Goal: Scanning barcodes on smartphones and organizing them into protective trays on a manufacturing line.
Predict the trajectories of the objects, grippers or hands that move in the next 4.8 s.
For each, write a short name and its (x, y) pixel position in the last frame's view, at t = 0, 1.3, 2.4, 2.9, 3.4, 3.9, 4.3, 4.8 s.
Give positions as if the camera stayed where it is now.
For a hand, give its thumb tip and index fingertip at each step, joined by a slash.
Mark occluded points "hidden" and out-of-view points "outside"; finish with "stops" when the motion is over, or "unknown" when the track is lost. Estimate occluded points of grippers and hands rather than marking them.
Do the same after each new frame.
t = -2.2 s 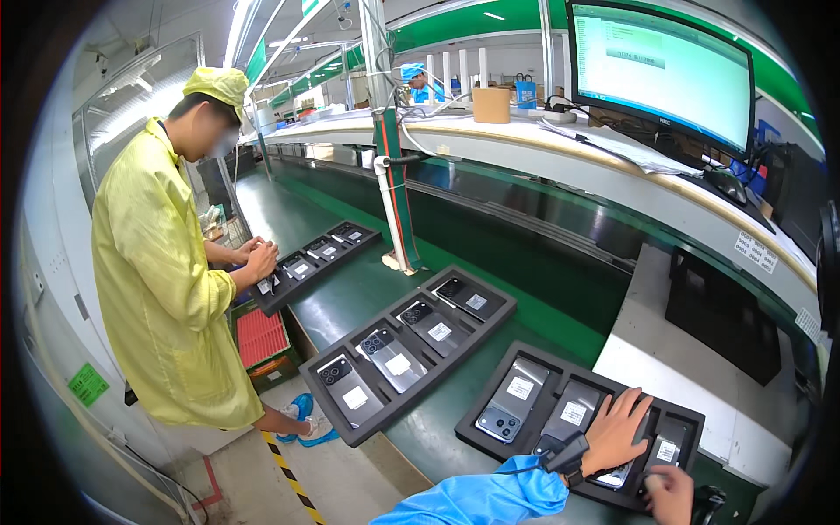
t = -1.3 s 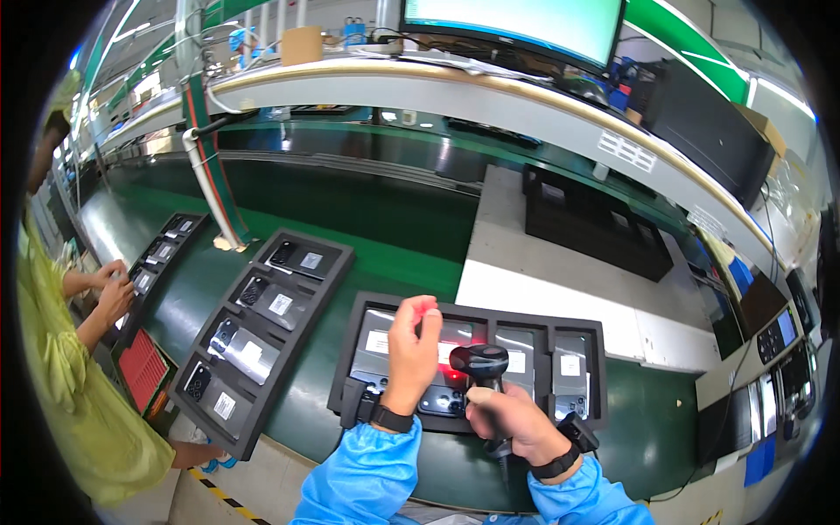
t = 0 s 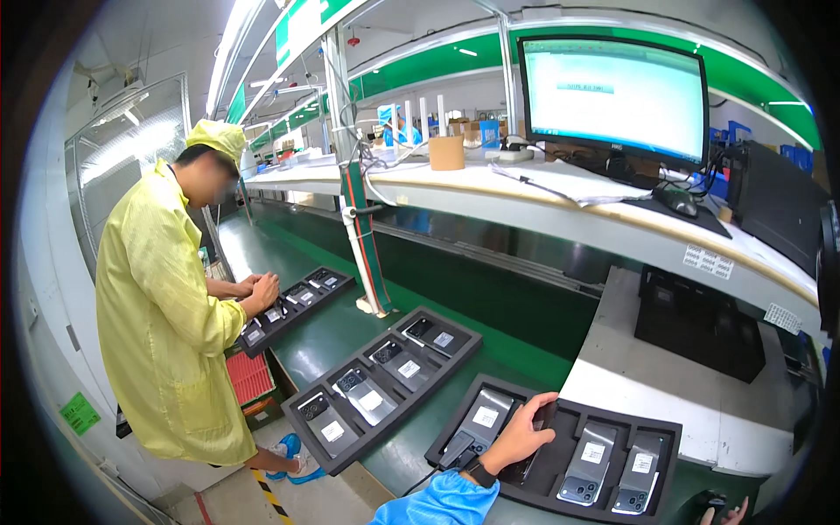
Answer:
black handheld barcode scanner: (710, 507) (707, 517) (707, 517) (707, 517) (707, 517) (707, 517) (714, 499) (535, 449)
blue smartphone with white sticker: (532, 440) (522, 441) (526, 427) (529, 431) (532, 437) (541, 453) (576, 460) (576, 460)
blue smartphone with white sticker: (478, 427) (478, 427) (478, 427) (478, 427) (478, 427) (478, 427) (483, 426) (515, 442)
left hand: (550, 433)/(556, 394) (525, 431)/(542, 393) (525, 424)/(533, 388) (524, 429)/(536, 390) (543, 435)/(547, 392) (559, 448)/(561, 404) (493, 402)/(483, 375) (501, 409)/(506, 394)

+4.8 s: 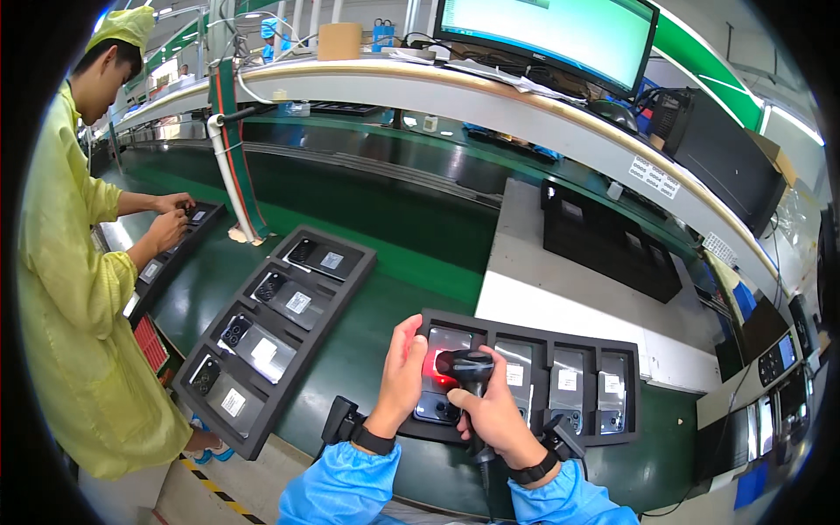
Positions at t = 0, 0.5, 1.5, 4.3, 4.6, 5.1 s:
black handheld barcode scanner: (470, 381) (585, 416) (666, 420) (670, 431) stops
blue smartphone with white sticker: (442, 374) (456, 377) (428, 365) (434, 374) (429, 373) (445, 378)
white printed label: hidden hidden hidden (744, 421) (526, 377) hidden
left hand: (417, 337)/(418, 318) (464, 384)/(449, 325) (442, 346)/(444, 318) (455, 346)/(452, 319) (449, 349)/(450, 321) (467, 371)/(457, 319)
right hand: (454, 396)/(484, 350) (566, 443)/(593, 390) (650, 422)/(665, 406) (710, 422)/(715, 415) (534, 406)/(524, 415) (553, 416)/(561, 404)

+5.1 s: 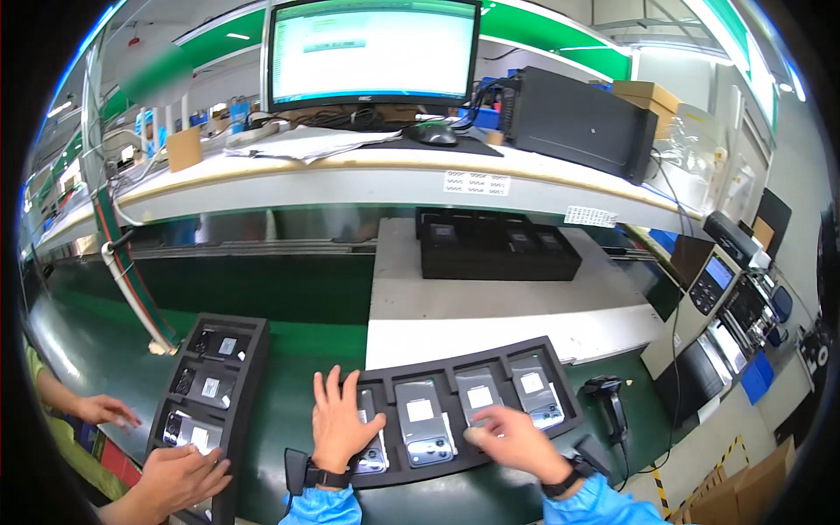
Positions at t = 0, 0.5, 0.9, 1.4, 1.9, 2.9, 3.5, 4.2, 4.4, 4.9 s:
black foam tray of blue phones: (449, 413) (446, 409) (469, 380) (506, 239) (481, 233) (498, 229) stops
blue smartphone with white sticker: (366, 429) (350, 423) (350, 423) hidden hidden hidden hidden hidden hidden hidden
black foam tray of dark phones: (206, 407) (206, 407) (206, 407) (206, 407) (206, 407) (232, 431) (332, 452) (343, 447) (372, 451) (399, 444)
left hand: (380, 418)/(352, 375) (317, 386)/(308, 377) (303, 379)/(314, 367) (391, 412)/(386, 403) (402, 408)/(395, 398) (193, 439)/(186, 442) outside (241, 469)/(241, 465) (252, 479)/(247, 476) (256, 483)/(256, 482)
right hand: (475, 434)/(482, 419) (590, 384)/(571, 378) (494, 425)/(504, 397) (532, 246)/(533, 244) (523, 246)/(526, 229) (469, 449)/(464, 446) (516, 419)/(496, 423) (533, 442)/(532, 417) (534, 430)/(532, 408) (547, 431)/(530, 443)

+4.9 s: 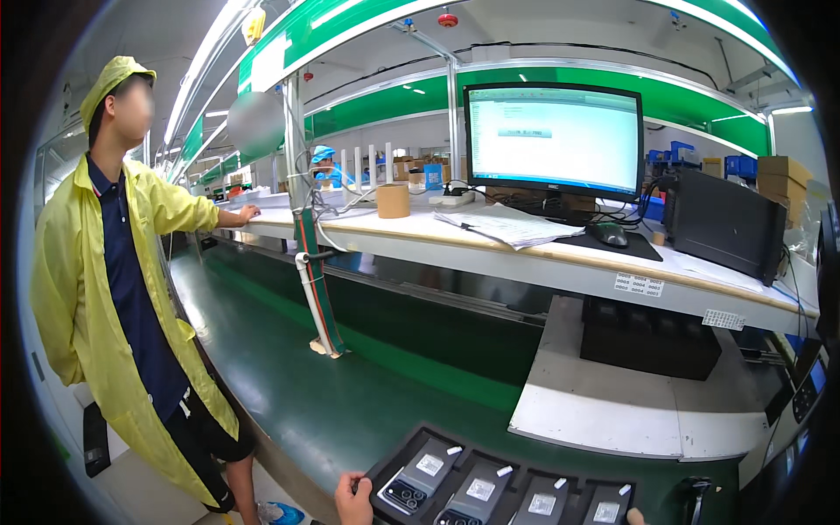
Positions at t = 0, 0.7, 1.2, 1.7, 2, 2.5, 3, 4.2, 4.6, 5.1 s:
black handheld barcode scanner: (696, 499) (696, 499) (695, 489) (641, 476) (681, 489) (682, 500) (684, 508) stops
black foam tray of dark phones: (505, 492) (520, 476) (521, 479) (521, 479) (521, 479) (516, 483) (529, 445) (527, 477) (533, 473) (537, 458)
left hand: (364, 479)/(364, 478) (394, 476)/(391, 464) (602, 425)/(605, 415) (618, 452)/(624, 440) (614, 453)/(620, 434) outside/(498, 518) (491, 487)/(500, 472) (410, 488)/(398, 466) (410, 480)/(407, 464) (423, 476)/(417, 457)
right hand: (632, 513)/(613, 522) (637, 473)/(641, 462) (687, 501)/(715, 468) (629, 494)/(658, 454) (672, 505)/(700, 465) (672, 508)/(695, 483) (655, 466)/(657, 459) (641, 503)/(635, 495) (650, 495)/(638, 493) (651, 477)/(641, 475)

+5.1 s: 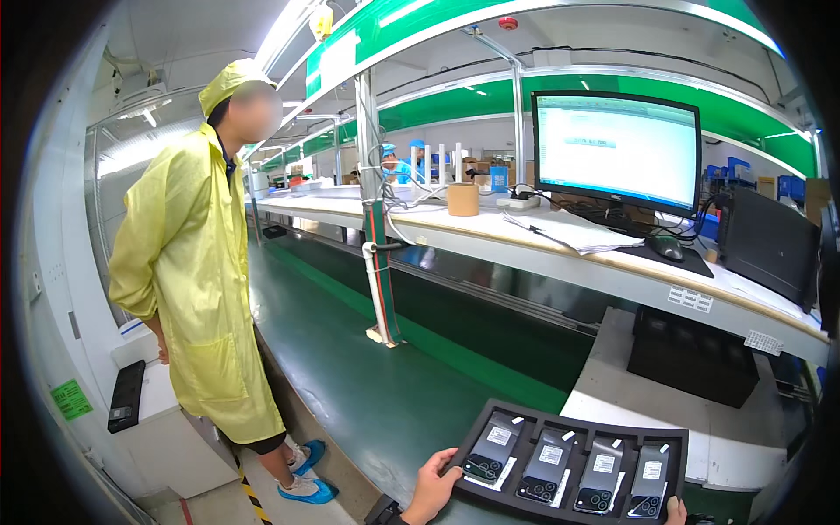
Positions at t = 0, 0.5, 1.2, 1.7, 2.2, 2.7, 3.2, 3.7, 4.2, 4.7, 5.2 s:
black foam tray of dark phones: (571, 466) (568, 463) (565, 468) (562, 464) (595, 457) (691, 373) (701, 335) (702, 334) (696, 326) (703, 331) (703, 331)
black foam tray of dark phones: hidden hidden hidden hidden hidden (679, 407) (679, 352) (678, 346) hidden hidden hidden
left hand: (461, 469)/(458, 449) (465, 461)/(461, 440) (454, 465)/(452, 450) (459, 437)/(455, 431) (486, 447)/(494, 442) (583, 452)/(591, 451) (582, 516)/(581, 513) (581, 519)/(581, 515) (584, 519)/(582, 516) (579, 518)/(578, 514) (585, 511)/(582, 509)
right hand: (674, 497)/(665, 494) (675, 494)/(662, 490) (669, 501)/(674, 485) (658, 498)/(664, 492) (672, 484)/(673, 473) (722, 403)/(714, 398) (726, 333)/(721, 332) (729, 330)/(723, 332) (714, 344)/(711, 355) (705, 360)/(703, 388) (694, 370)/(695, 377)

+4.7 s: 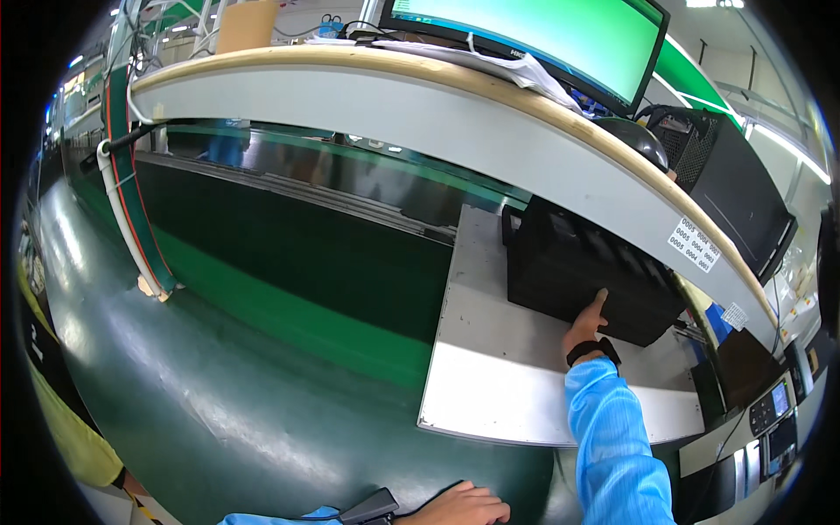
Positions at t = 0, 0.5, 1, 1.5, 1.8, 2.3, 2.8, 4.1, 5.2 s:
left hand: outside (504, 517)/(498, 512) (486, 449)/(485, 444) (490, 450)/(488, 446) (483, 461)/(488, 454) (482, 470)/(490, 464) (499, 502)/(503, 499) (525, 509)/(515, 513) (498, 495)/(505, 490)
right hand: (607, 292)/(596, 318) (592, 301)/(590, 307) (506, 458)/(500, 460) (492, 448)/(489, 443) (494, 458)/(487, 452) (493, 467)/(484, 461) (490, 508)/(482, 475) (525, 522)/(485, 479) (503, 502)/(478, 469)

